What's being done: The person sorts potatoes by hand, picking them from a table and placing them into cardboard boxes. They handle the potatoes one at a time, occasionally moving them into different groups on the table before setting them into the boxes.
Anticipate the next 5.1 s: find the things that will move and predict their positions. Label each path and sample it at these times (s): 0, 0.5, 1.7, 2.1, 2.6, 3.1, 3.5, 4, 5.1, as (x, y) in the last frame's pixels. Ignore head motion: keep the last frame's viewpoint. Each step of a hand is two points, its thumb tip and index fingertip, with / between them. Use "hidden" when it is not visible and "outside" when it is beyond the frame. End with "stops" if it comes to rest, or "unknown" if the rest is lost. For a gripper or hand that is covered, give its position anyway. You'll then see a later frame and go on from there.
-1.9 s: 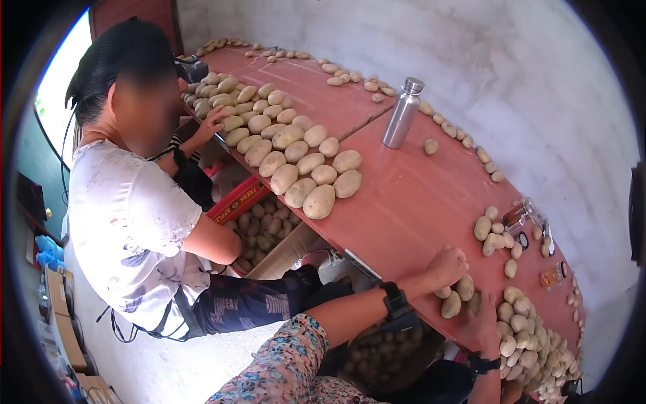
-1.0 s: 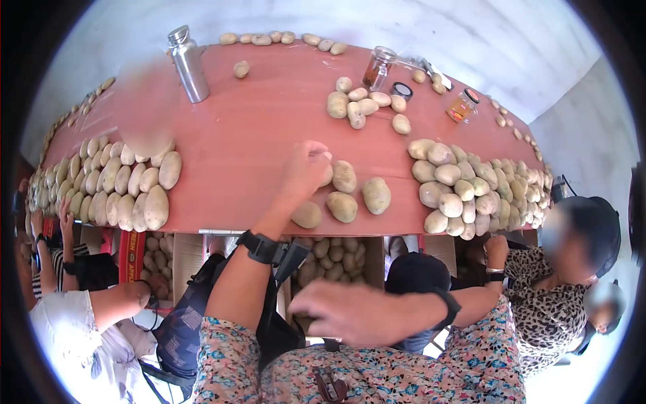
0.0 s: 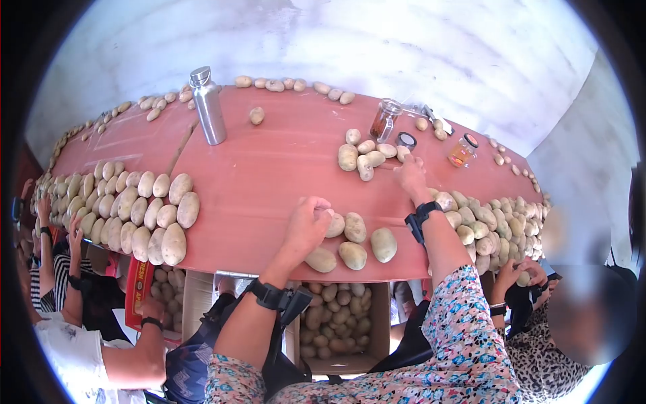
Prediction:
pale oval potato: (398, 179) (390, 184) (387, 217) stops
pale blemished potato: (364, 168) (364, 168) (364, 181) (361, 207) (366, 210) stops
pale oblong potato: (374, 159) (374, 159) (374, 159) (374, 159) (374, 159) (373, 160) (373, 173) (345, 194) hidden
right hand: (395, 169)/(408, 156) (385, 187)/(388, 179) (363, 187)/(365, 171) (362, 207)/(354, 195) (367, 198)/(361, 201) (373, 166)/(377, 149) (370, 175)/(378, 162) (343, 180)/(342, 190) (329, 326)/(323, 330)

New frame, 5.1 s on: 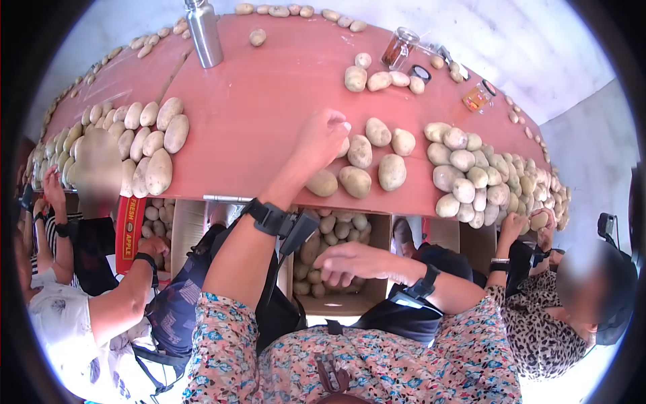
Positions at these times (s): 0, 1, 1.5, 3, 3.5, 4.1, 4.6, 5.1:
large greenish oval potato: (392, 172) (392, 172) (392, 172) (388, 170) (386, 212) hidden hidden hidden
pale oval potato: (403, 141) (402, 140) (420, 139) hidden hidden hidden hidden hidden
left hand: (346, 125)/(341, 118) (354, 138)/(349, 133) (351, 138)/(347, 130) (355, 136)/(348, 129) (350, 132)/(342, 123) (341, 130)/(336, 122) (350, 136)/(344, 128) (350, 137)/(343, 129)
right hand: (326, 259)/(319, 265) (400, 145)/(401, 126) (419, 137)/(419, 127) (382, 188)/(383, 158) (410, 201)/(374, 190) (354, 245)/(346, 237) (366, 191)/(368, 165) (357, 197)/(357, 168)

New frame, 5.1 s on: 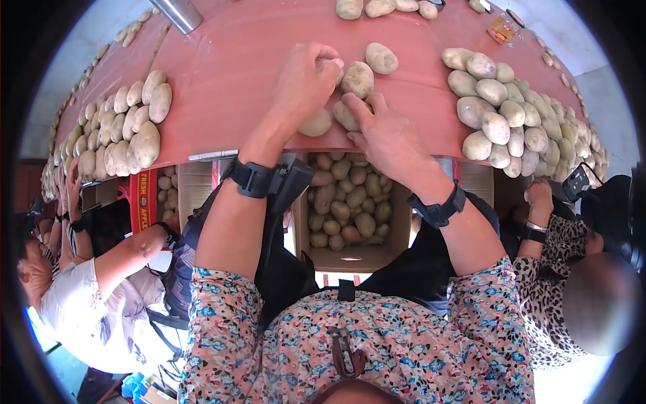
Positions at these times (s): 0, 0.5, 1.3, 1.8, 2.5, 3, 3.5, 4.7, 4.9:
plump tan potato: (347, 115) (352, 219) hidden hidden hidden hidden hidden hidden hidden
speckled oval potato: (357, 80) (357, 80) (354, 73) (383, 121) (420, 199) hidden hidden hidden hidden
pale blemished potato: (382, 58) (382, 58) (382, 58) (382, 58) (382, 58) (382, 58) (382, 58) (389, 91) (402, 127)
left hand: (335, 62)/(329, 56) (318, 55)/(314, 50) (363, 109)/(367, 66) (364, 97)/(367, 71) (400, 210)/(419, 207) (394, 206)/(403, 198) (406, 120)/(418, 98) (393, 100)/(390, 76) (408, 139)/(407, 112)
right hand: (356, 134)/(352, 98) (352, 228)/(347, 210) (360, 193)/(366, 177) (359, 197)/(358, 178) (467, 68)/(452, 66) (459, 75)/(444, 78) (455, 74)/(440, 75) (449, 77)/(437, 79) (459, 77)/(445, 79)

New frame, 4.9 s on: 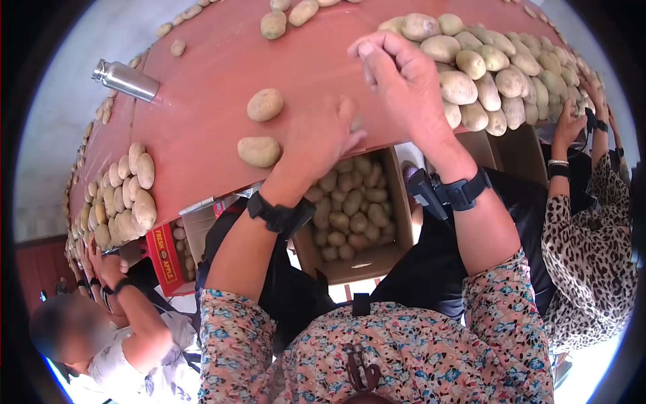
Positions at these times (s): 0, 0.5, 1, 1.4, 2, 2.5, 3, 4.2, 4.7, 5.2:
large yellowish potato: (274, 24) (274, 24) (274, 24) (274, 24) (287, 20) (290, 28) hidden (291, 130) stops
long tan potato: (303, 11) (303, 11) (303, 11) (303, 11) (307, 10) (310, 17) (354, 104) (338, 121) stops
smooth pale potato: outside outside outside outside outside outside outside outside outside (326, 11)
small pale potato: outside outside outside outside outside outside outside outside outside (348, 22)
left hand: (361, 134)/(348, 107) (358, 194)/(362, 182) (377, 212)/(389, 194) unknown
right hand: (365, 49)/(355, 58) (362, 55)/(352, 61) (380, 40)/(366, 53) (370, 59)/(359, 70) (323, 81)/(319, 87) (321, 86)/(317, 88) (399, 37)/(388, 45) outside (326, 2)/outside (319, 13)/outside

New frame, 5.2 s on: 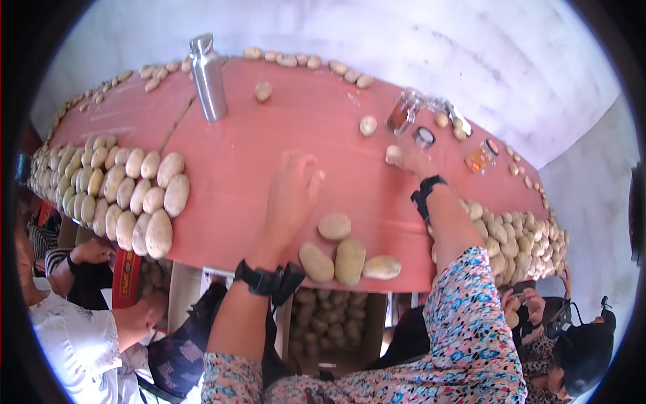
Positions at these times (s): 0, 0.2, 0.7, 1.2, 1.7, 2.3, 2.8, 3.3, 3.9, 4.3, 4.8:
smooth pale potato: (394, 155) (384, 177) (372, 241) stops
small pale potato: (412, 183) (408, 198) (396, 244) stops
small roundish potato: (367, 125) (367, 125) (367, 125) (367, 128) (369, 131) (416, 227) (337, 362) (284, 369) (322, 343) hidden hidden
left hand: (317, 175)/(310, 161) (321, 183)/(315, 168) (333, 198)/(325, 183) (315, 177)/(305, 163) (303, 161)/(294, 149) (337, 216)/(333, 210) (327, 220)/(324, 204) (343, 232)/(339, 228) (344, 232)/(337, 232) (322, 231)/(329, 237) (343, 232)/(341, 218)
right hand: (389, 153)/(401, 140) (377, 184)/(392, 180) (385, 238)/(393, 232) (362, 138)/(365, 128) (362, 135)/(359, 121) (412, 235)/(408, 218) (340, 376)/(331, 358) (287, 381)/(273, 373) (322, 354)/(309, 340) (320, 364)/(306, 351) (345, 347)/(340, 342)

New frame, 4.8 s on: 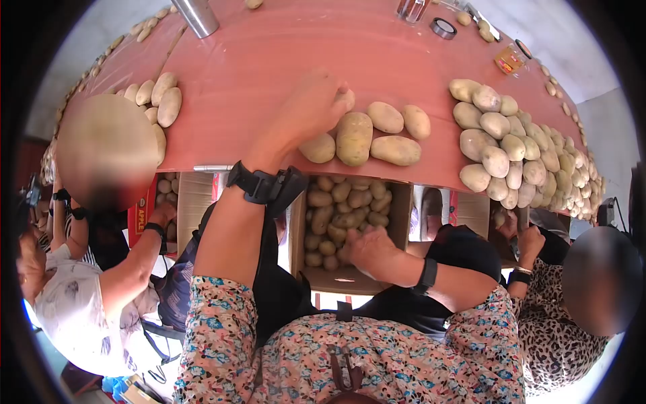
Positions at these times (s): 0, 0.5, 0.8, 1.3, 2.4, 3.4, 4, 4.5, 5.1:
smooth pale potato: (385, 117) (385, 117) (385, 117) (385, 117) (385, 117) (381, 116) (378, 116) (391, 110) (361, 228)
left hand: (343, 102)/(341, 89) (319, 90)/(320, 78) (339, 98)/(336, 90) (343, 103)/(343, 93) (382, 108)/(387, 97) outside unknown
right hand: (361, 257)/(356, 250) (352, 230)/(352, 222) (416, 132)/(421, 118) (411, 129)/(401, 103) (357, 215)/(346, 201) (387, 127)/(387, 104) (380, 124)/(372, 97) (387, 118)/(386, 88) (362, 237)/(350, 225)

